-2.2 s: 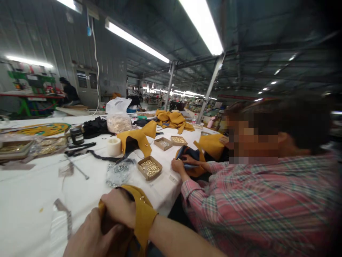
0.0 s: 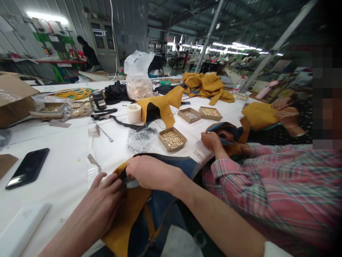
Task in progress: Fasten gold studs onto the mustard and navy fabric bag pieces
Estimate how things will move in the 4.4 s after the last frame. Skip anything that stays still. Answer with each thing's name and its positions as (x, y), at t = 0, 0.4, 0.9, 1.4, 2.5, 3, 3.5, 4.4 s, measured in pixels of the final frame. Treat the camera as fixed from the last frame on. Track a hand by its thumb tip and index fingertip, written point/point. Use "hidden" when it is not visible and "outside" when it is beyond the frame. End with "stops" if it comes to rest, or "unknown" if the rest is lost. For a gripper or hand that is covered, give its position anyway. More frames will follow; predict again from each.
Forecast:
mustard and navy fabric bag piece: (143, 211) (140, 211) (139, 210) (137, 211) (137, 208) (136, 210) (138, 205) (138, 200)
left hand: (121, 196)/(127, 195) (122, 203)/(120, 210) (109, 194)/(107, 205) (105, 198)/(106, 207) (100, 205)/(113, 201) (90, 216)/(107, 209) (103, 209)/(114, 194) (104, 202)/(113, 190)
right hand: (132, 177)/(132, 184) (124, 184)/(123, 190) (120, 184)/(117, 188) (117, 183)/(117, 187) (117, 187)/(116, 188) (119, 190)/(117, 191) (116, 188)/(112, 187) (115, 189)/(111, 185)

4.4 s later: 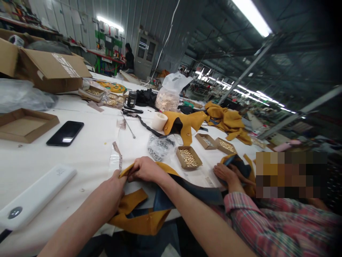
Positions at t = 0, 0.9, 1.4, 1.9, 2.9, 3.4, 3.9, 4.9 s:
mustard and navy fabric bag piece: (147, 201) (146, 206) (144, 206) (146, 213) (162, 221) (189, 218) (179, 196) (196, 203)
left hand: (117, 190)/(125, 182) (120, 187)/(123, 190) (121, 170)/(121, 175) (126, 185)/(124, 188) (131, 217)/(148, 195) unknown
right hand: (129, 181)/(127, 176) (130, 179)/(130, 176) (132, 173)/(133, 172) (136, 176)/(128, 172) (165, 202)/(156, 191) (192, 212)/(185, 200) (165, 183)/(167, 183) (272, 173)/(263, 172)

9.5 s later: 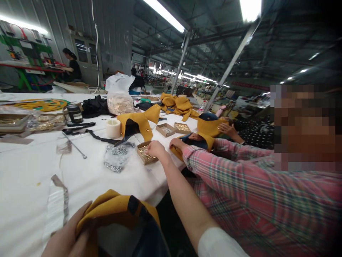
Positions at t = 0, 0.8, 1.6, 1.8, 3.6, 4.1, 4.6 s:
mustard and navy fabric bag piece: (122, 225) (116, 231) (122, 243) (113, 243) (113, 229) (105, 239) (106, 242)
left hand: (91, 221)/(96, 206) (94, 199)/(96, 206) (81, 207)/(83, 201) (76, 204)/(77, 197) (81, 211)/(85, 206) (78, 220)/(82, 210) unknown
right hand: (147, 153)/(148, 151) (124, 150)/(124, 150) (122, 145)/(121, 146) (109, 201)/(106, 208) (90, 207)/(86, 211) (87, 196)/(88, 198) (77, 201)/(76, 203)

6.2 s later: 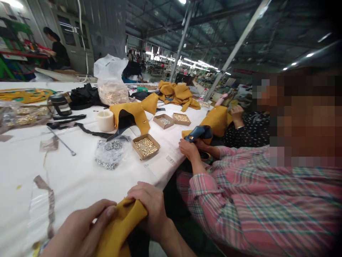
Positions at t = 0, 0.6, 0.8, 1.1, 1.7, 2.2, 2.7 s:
mustard and navy fabric bag piece: (119, 228) (139, 202) (139, 202) (138, 201) (129, 246) outside outside
right hand: (127, 208)/(126, 202) (137, 202)/(132, 195) (136, 200)/(131, 195) (134, 199)/(129, 196) (135, 219)/(133, 209) (128, 224)/(122, 220) (124, 222)/(116, 218)

